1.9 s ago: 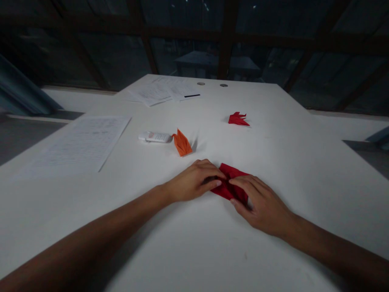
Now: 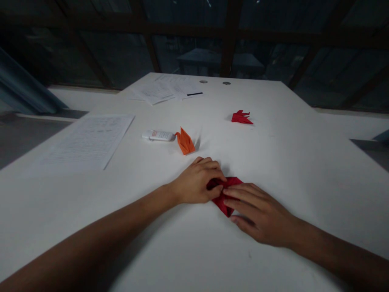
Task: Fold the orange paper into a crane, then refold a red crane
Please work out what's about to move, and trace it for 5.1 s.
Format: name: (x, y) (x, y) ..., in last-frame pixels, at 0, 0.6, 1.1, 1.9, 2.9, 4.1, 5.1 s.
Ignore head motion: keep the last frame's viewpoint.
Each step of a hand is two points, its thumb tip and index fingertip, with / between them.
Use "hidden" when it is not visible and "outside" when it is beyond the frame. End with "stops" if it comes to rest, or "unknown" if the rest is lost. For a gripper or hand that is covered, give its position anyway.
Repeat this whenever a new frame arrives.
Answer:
red origami paper, partly folded: (225, 195) (229, 197) (226, 195) (224, 190) (226, 192) (238, 196) (235, 199)
left hand: (220, 189)/(225, 184) (224, 188)/(225, 183) (222, 191)/(228, 181) (216, 172)/(228, 160) (214, 176)/(224, 180) (236, 204)/(230, 183) (224, 181)/(224, 174)
right hand: (235, 216)/(224, 203) (230, 205)/(228, 190) (229, 211)/(225, 199) (233, 207)/(226, 202) (246, 193)/(237, 195) (249, 185)/(242, 180) (241, 187)/(238, 183)

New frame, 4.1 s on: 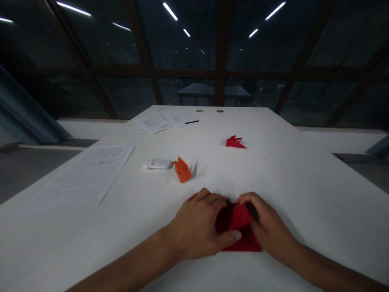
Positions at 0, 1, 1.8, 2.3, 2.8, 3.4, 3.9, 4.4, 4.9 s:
red origami paper, partly folded: (237, 225) (235, 230) (228, 230) (227, 231) (226, 229) (225, 230) (223, 223) stops
left hand: (236, 236)/(228, 211) (223, 209)/(222, 201) (221, 201)/(219, 200) (213, 202)/(219, 197) (213, 200)/(219, 204) (214, 206)/(211, 204) (216, 203)/(215, 180) (214, 195)/(214, 184) (218, 208)/(221, 190)
right hand: (247, 213)/(240, 208) (239, 215)/(236, 211) (247, 237)/(226, 226) (235, 247)/(241, 240) (237, 250)/(232, 238) (237, 246)/(224, 234) (231, 253)/(221, 230) (234, 244)/(222, 219) (234, 275)/(214, 238)

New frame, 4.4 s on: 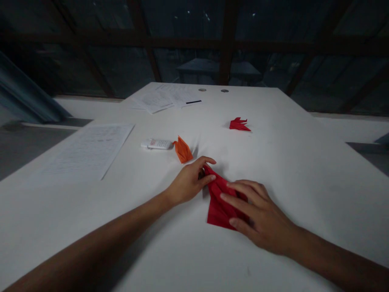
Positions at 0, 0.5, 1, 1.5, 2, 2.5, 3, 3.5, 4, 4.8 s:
red origami paper, partly folded: (223, 200) (222, 200) (228, 198) (229, 193) (233, 181) (220, 196) (229, 210) (231, 211) (229, 218) (226, 217)
left hand: (215, 176)/(215, 165) (218, 188)/(222, 172) (221, 191)/(221, 175) (217, 188)/(216, 185) (210, 181)/(217, 177) (203, 205)/(222, 189) (221, 216)/(230, 184) (223, 216)/(232, 188) (218, 215)/(229, 207) (220, 213)/(232, 197)
right hand: (232, 221)/(221, 199) (230, 246)/(213, 215) (241, 195)/(242, 191) (243, 193)/(240, 185) (252, 190)/(250, 196) (244, 222)/(237, 223) (240, 195)/(238, 186) (242, 196)/(240, 185) (254, 208)/(238, 205) (238, 220)/(235, 207)

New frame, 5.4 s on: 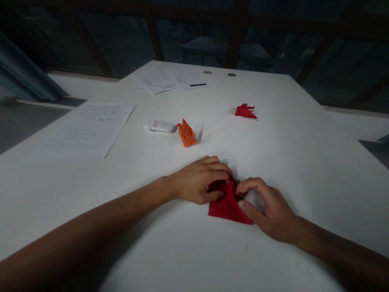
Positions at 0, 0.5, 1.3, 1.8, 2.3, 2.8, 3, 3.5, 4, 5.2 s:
red origami paper, partly folded: (227, 201) (230, 199) (227, 200) (223, 201) (223, 201) (229, 192) (230, 193) (227, 188) stops
left hand: (220, 195)/(231, 188) (226, 197)/(231, 180) (225, 184)/(224, 185) (215, 180)/(225, 187) (222, 187)/(230, 193) (225, 204)/(224, 201) (226, 193)/(227, 194) (220, 184)/(226, 186) (224, 182)/(231, 181) (227, 196)/(239, 183)
right hand: (241, 201)/(241, 194) (240, 195)/(240, 186) (240, 194)/(240, 181) (241, 197)/(236, 199) (234, 217)/(229, 210) (235, 208)/(232, 200) (238, 197)/(234, 192) (235, 203)/(228, 200) (240, 192)/(237, 187) (235, 196)/(233, 191)

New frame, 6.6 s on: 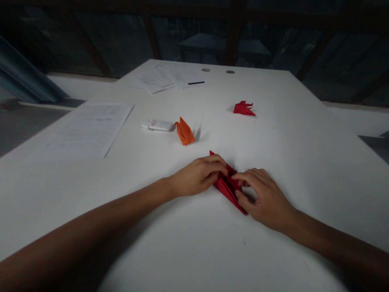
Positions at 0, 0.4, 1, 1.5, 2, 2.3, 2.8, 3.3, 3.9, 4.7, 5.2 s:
red origami paper, partly folded: (229, 184) (229, 187) (232, 187) (231, 188) (233, 187) (233, 183) (231, 180) (227, 176) (223, 181) stops
left hand: (217, 175)/(231, 179) (222, 191)/(235, 179) (227, 205)/(239, 175) (223, 208)/(222, 188) (227, 202)/(225, 191) (221, 185)/(221, 187) (223, 177)/(223, 149) (217, 171)/(219, 153) (218, 163)/(219, 153) (203, 182)/(224, 192) (207, 184)/(219, 191)
right hand: (240, 191)/(234, 181) (240, 190)/(235, 176) (251, 186)/(239, 173) (249, 177)/(240, 179) (247, 174)/(240, 177) (248, 172)/(245, 166) (242, 183)/(241, 167) (246, 187)/(236, 176) (232, 208)/(223, 192) (236, 206)/(228, 202) (234, 210)/(232, 209)

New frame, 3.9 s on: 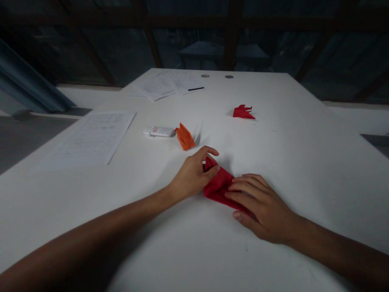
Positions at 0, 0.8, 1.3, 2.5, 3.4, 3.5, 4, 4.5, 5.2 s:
red origami paper, partly folded: (223, 186) (223, 188) (222, 188) (221, 186) (230, 196) (230, 197) (226, 199) (228, 201) (230, 196)
left hand: (218, 168)/(219, 157) (203, 187)/(224, 197) (207, 189)/(219, 196) (217, 178)/(222, 162) (216, 192)/(229, 186) (217, 191)/(230, 189) (218, 194)/(218, 197) (227, 203)/(225, 201) (222, 203)/(226, 197)
right hand: (233, 214)/(224, 197) (237, 212)/(229, 207) (236, 216)/(234, 214) (231, 215)/(225, 206) (238, 194)/(234, 185) (238, 194)/(233, 188) (231, 214)/(229, 203) (236, 202)/(234, 204) (236, 200)/(237, 194)

